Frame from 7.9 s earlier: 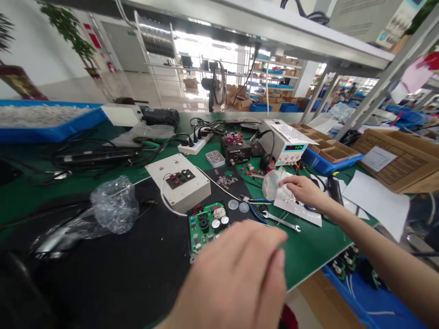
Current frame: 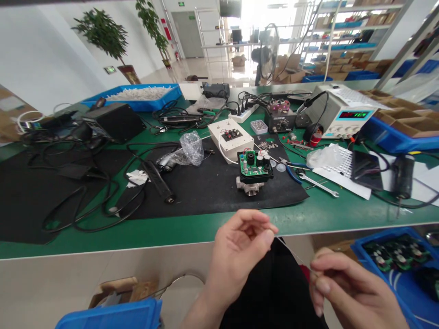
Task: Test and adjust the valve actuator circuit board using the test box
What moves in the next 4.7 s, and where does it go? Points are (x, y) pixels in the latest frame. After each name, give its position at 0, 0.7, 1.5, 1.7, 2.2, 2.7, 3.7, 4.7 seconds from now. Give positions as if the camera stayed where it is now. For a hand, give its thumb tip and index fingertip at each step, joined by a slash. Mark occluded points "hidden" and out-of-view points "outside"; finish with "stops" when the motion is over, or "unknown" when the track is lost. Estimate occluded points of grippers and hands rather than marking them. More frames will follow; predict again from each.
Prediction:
long thin hex key: (295, 257) (270, 188) (268, 186) (268, 188) (269, 185) (274, 183) (266, 174) (279, 182)
left hand: (272, 231)/(267, 222) (272, 179)/(275, 186) (269, 176)/(272, 182) (266, 181)/(268, 189) (254, 185)/(239, 147) (260, 182)/(244, 155) (255, 176)/(239, 153) (260, 185)/(242, 155)
right hand: (312, 267)/(311, 263) (272, 214)/(268, 208) (267, 212)/(263, 205) (266, 212)/(262, 203) (266, 210)/(265, 203) (284, 201)/(278, 193) (262, 194)/(270, 184) (294, 198)/(287, 191)

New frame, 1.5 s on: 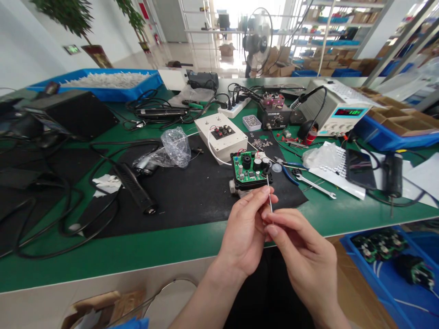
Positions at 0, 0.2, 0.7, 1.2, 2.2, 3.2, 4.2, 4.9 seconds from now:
valve actuator with green circuit board: (250, 171) (250, 171) (249, 171) (252, 171) (246, 168) (252, 172) (250, 176) (252, 180)
long thin hex key: (270, 196) (269, 198) (271, 195) (278, 194) (268, 182) (282, 191) (283, 196) (285, 203)
left hand: (272, 184)/(273, 189) (267, 191)/(269, 198) (252, 192)/(233, 148) (259, 189)/(239, 157) (253, 182)/(233, 155) (258, 192)/(237, 157) (257, 195)/(232, 159) (260, 200)/(234, 161)
right hand: (270, 228)/(267, 221) (269, 228)/(265, 220) (268, 225)/(269, 219) (290, 215)/(284, 207) (263, 207)/(273, 195) (300, 209)/(293, 203) (295, 219)/(291, 212) (298, 228)/(293, 227)

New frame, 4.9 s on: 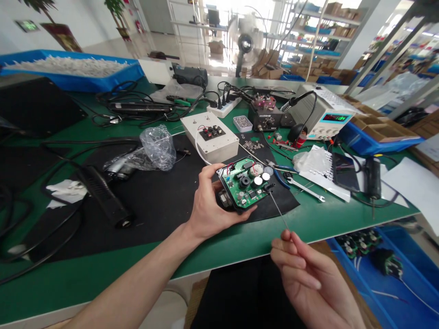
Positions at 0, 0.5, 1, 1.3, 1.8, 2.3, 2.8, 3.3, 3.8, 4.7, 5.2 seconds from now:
valve actuator with green circuit board: (244, 186) (243, 185) (243, 184) (242, 184) (241, 184) (240, 182) (238, 181) (233, 175) stops
long thin hex key: (280, 212) (281, 215) (280, 211) (280, 211) (276, 209) (278, 209) (272, 202) (263, 186) (260, 184) (260, 188) (263, 190)
left hand: (253, 208)/(225, 167) (251, 207)/(225, 167) (251, 206)/(223, 165) (251, 207)/(223, 165) (251, 205)/(223, 165) (250, 204)/(222, 165) (250, 203)/(222, 165) (245, 193)/(217, 163) (244, 192)/(216, 163) (245, 195)/(217, 163) (246, 198)/(218, 163)
right hand: (294, 239)/(288, 238) (301, 236)/(299, 240) (294, 234)/(296, 229) (291, 232)/(291, 227) (299, 235)/(292, 235) (287, 228)/(290, 222) (283, 240)/(288, 228) (283, 205)/(274, 203) (282, 201)/(271, 206) (280, 204)/(268, 213) (270, 214)/(270, 212)

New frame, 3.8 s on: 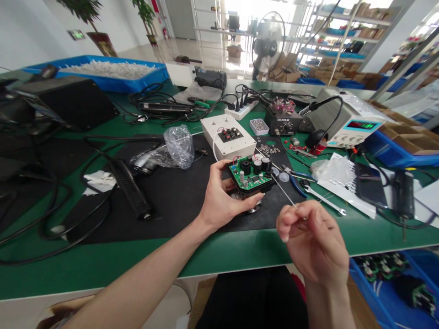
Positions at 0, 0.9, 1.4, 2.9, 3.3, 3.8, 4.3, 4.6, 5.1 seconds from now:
long thin hex key: (285, 192) (283, 196) (286, 198) hidden hidden (264, 174) (262, 174) (266, 177) (279, 189)
left hand: (262, 197)/(235, 165) (263, 201)/(236, 165) (264, 203)/(237, 165) (250, 176)/(240, 166) (251, 180)/(239, 165) (253, 183)/(236, 166) (251, 182)/(237, 166) (254, 184)/(237, 165) (260, 193)/(235, 168)
right hand: (308, 212)/(296, 216) (306, 215)/(293, 224) (292, 224)/(295, 222) (255, 157)/(268, 172) (258, 169)/(276, 178) (270, 171)/(281, 188) (274, 180)/(275, 185) (275, 182)/(288, 203) (291, 193)/(291, 217)

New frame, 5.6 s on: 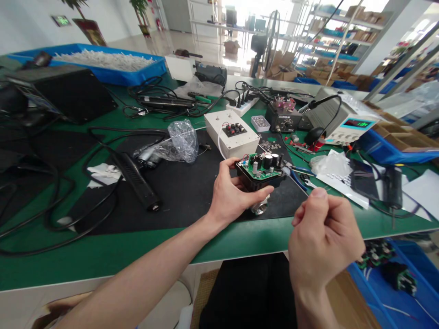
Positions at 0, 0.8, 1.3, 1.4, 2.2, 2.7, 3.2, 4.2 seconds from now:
valve actuator with green circuit board: (260, 176) (261, 177) (238, 167) (231, 166) (257, 172) (258, 180) (260, 187) (263, 189)
long thin hex key: (298, 185) (300, 199) (297, 194) (295, 195) (286, 188) (289, 188) hidden hidden
left hand: (272, 191)/(242, 162) (272, 201)/(244, 161) (217, 145)/(246, 161) (210, 143)/(243, 159) (268, 193)/(241, 154) (273, 202)/(238, 163) (274, 215)/(244, 164) (273, 216)/(247, 165)
right hand: (316, 187)/(306, 209) (311, 219)/(313, 233) (312, 198)/(308, 211) (308, 197)/(304, 210) (296, 193)/(295, 201) (301, 187)/(304, 181) (271, 184)/(271, 177) (274, 191)/(272, 180)

